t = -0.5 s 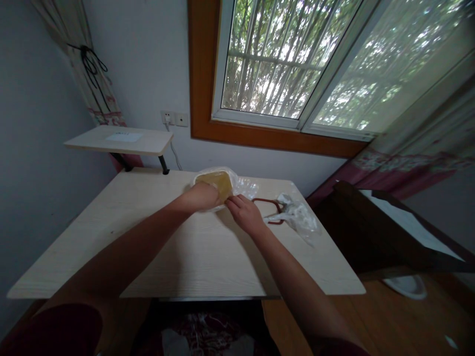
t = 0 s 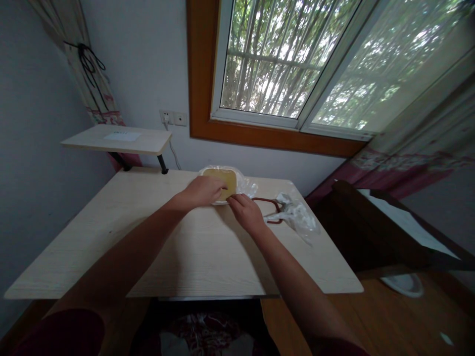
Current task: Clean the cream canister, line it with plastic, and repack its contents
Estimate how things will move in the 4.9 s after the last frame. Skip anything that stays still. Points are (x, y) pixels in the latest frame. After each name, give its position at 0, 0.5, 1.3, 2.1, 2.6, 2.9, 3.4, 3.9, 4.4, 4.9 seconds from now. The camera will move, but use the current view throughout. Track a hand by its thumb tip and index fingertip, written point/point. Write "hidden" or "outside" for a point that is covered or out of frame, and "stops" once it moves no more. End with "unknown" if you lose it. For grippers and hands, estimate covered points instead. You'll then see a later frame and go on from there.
left hand: (222, 191)/(225, 191) (213, 196)/(215, 194) (205, 195)/(207, 189) (208, 187)/(209, 186) (198, 181)/(199, 181) (202, 189)/(205, 183) (201, 179)/(205, 178) (198, 178)/(198, 180) (203, 179)/(202, 178) (198, 177)/(194, 177)
right hand: (230, 205)/(225, 201) (236, 201)/(230, 197) (231, 200)/(232, 192) (234, 194)/(232, 193) (230, 197)/(229, 195) (230, 195)/(229, 194) (230, 195)/(229, 194) (230, 195)/(228, 193) (230, 196)/(224, 194) (230, 198)/(224, 195)

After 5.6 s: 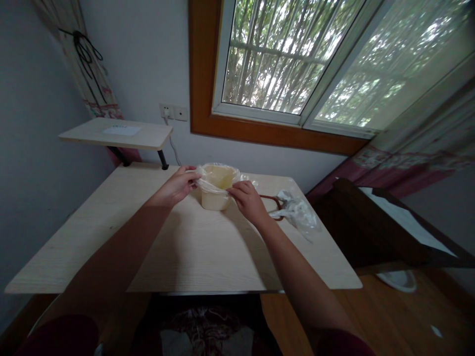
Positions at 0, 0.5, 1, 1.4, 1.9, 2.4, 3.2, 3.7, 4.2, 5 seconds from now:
cream plastic canister: (217, 187) (217, 187) (216, 188) (217, 188) (218, 192) (218, 193) (214, 195) (208, 195) (215, 197) (216, 197)
clear plastic liner bag: (217, 178) (217, 179) (214, 181) (215, 184) (218, 186) (218, 187) (215, 191) (208, 190) (216, 193) (217, 189)
left hand: (202, 176)/(196, 168) (201, 180)/(196, 172) (199, 190)/(194, 176) (192, 188)/(189, 173) (208, 200)/(211, 198) (211, 200)/(209, 200) (214, 199)/(210, 203) (230, 201)/(228, 199) (210, 185)/(212, 176) (196, 188)/(195, 191)
right hand: (232, 195)/(224, 192) (231, 194)/(224, 191) (229, 196)/(224, 192) (232, 200)/(226, 197) (233, 199)/(230, 196) (234, 198)/(233, 198) (232, 209)/(222, 206) (231, 211)/(219, 210) (230, 212)/(221, 209) (219, 213)/(222, 209)

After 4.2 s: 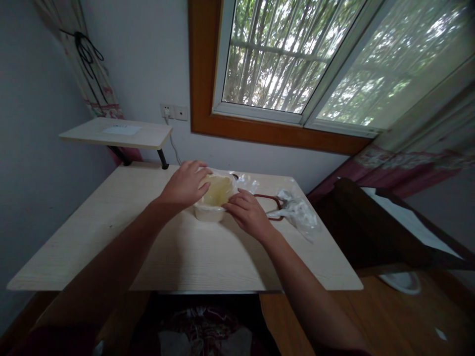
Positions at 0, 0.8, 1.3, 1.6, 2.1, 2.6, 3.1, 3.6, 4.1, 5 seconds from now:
left hand: (209, 185)/(211, 176) (195, 187)/(194, 191) (190, 180)/(190, 181) (187, 181)/(188, 181) (194, 182)/(201, 171) (200, 187)/(199, 187) (195, 195)/(197, 196) (195, 198)/(198, 200) (193, 202)/(196, 204) (198, 185)/(202, 176)
right hand: (229, 211)/(220, 208) (218, 212)/(222, 209) (220, 212)/(226, 210) (221, 210)/(227, 210) (218, 213)/(222, 211) (218, 211)/(220, 204) (214, 206)/(214, 184) (208, 196)/(211, 190) (227, 205)/(232, 201) (241, 193)/(236, 187)

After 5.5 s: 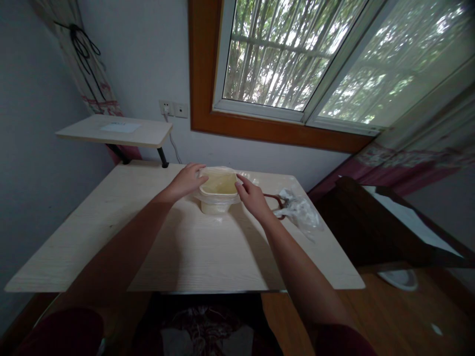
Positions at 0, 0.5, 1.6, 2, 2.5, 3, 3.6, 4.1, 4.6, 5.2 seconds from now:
cream plastic canister: (218, 192) (221, 198) (218, 202) (217, 202) (218, 201) (218, 200) (214, 193) (215, 193) (209, 187) (207, 193)
clear plastic liner bag: (218, 186) (221, 193) (219, 195) (218, 196) (218, 195) (218, 194) (214, 191) (215, 191) (209, 185) (207, 191)
left hand: (206, 176)/(207, 167) (208, 177)/(209, 182) (216, 208)/(208, 208) (213, 202)/(207, 205) (204, 187)/(211, 182) (202, 183)/(196, 185) (199, 180)/(193, 184) (199, 182)/(193, 184) (197, 178)/(194, 175) (202, 179)/(210, 166)
right hand: (237, 183)/(236, 175) (235, 188)/(232, 180) (220, 208)/(227, 210) (225, 198)/(227, 201) (221, 191)/(221, 194) (236, 190)/(231, 189) (230, 194)/(231, 181) (216, 217)/(212, 209) (226, 204)/(224, 204) (222, 211)/(219, 210)

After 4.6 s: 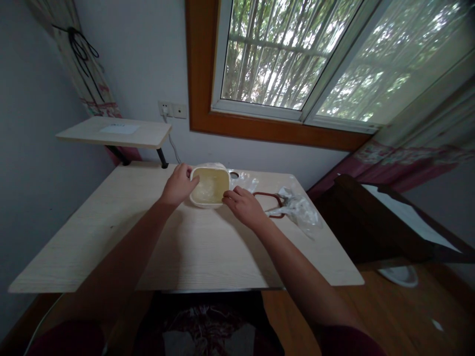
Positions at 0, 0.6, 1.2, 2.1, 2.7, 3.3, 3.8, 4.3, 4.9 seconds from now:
cream plastic canister: (209, 187) (206, 193) (206, 196) (207, 195) (209, 195) (211, 194) (212, 195) stops
clear plastic liner bag: (209, 185) (206, 191) (206, 195) (207, 190) (209, 189) (211, 188) (212, 189) stops
left hand: (197, 178)/(193, 175) (202, 178)/(209, 166) (202, 170)/(207, 180) (195, 183)/(195, 172) (195, 207)/(187, 175) (193, 192)/(194, 180) (204, 189)/(205, 192) (212, 198)/(213, 201) (228, 205)/(229, 205)
right hand: (225, 204)/(224, 203) (221, 210)/(219, 209) (225, 212)/(222, 212) (224, 205)/(219, 202) (223, 210)/(231, 183) (230, 203)/(232, 188) (232, 191)/(225, 191) (229, 200)/(224, 197) (232, 203)/(226, 201)

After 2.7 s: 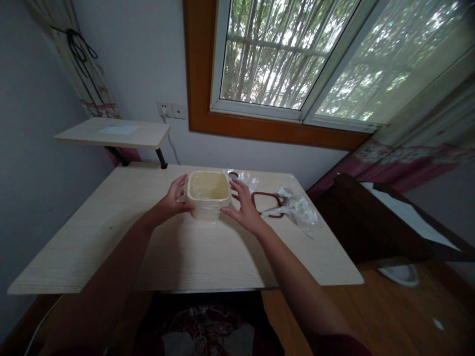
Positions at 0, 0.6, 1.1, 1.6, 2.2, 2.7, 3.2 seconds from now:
left hand: (193, 207)/(186, 176) (191, 192)/(192, 181) (202, 189)/(203, 192) (211, 198)/(212, 201) (227, 205)/(228, 205) (218, 195)/(212, 201) (205, 207)/(198, 209)
right hand: (222, 210)/(230, 183) (228, 203)/(231, 188) (231, 191)/(224, 191) (228, 200)/(223, 197) (230, 203)/(225, 201) (227, 206)/(225, 203) (220, 212)/(225, 206)

